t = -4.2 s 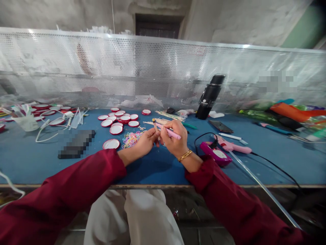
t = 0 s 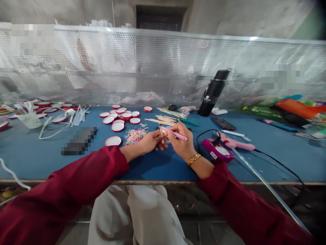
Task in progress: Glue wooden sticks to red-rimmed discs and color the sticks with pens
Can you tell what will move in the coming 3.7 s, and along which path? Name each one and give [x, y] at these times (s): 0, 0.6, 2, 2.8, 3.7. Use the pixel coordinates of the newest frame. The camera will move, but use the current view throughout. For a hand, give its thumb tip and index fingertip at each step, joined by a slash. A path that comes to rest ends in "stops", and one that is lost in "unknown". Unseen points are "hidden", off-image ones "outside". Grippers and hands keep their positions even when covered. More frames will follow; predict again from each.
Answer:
pink pen: [176, 134] [178, 134] [178, 134] [178, 134] [171, 152]
right hand: [170, 131]/[171, 133] [171, 131]/[172, 133] [172, 131]/[173, 133] [171, 131]/[172, 132] [159, 145]/[153, 141]

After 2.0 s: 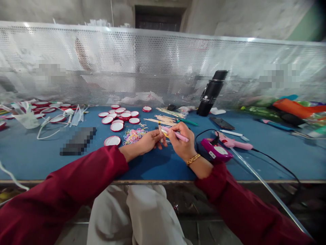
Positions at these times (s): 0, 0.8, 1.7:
pink pen: [177, 134] [177, 134] [170, 152]
right hand: [171, 131]/[172, 133] [170, 130]/[171, 132] [158, 145]/[152, 141]

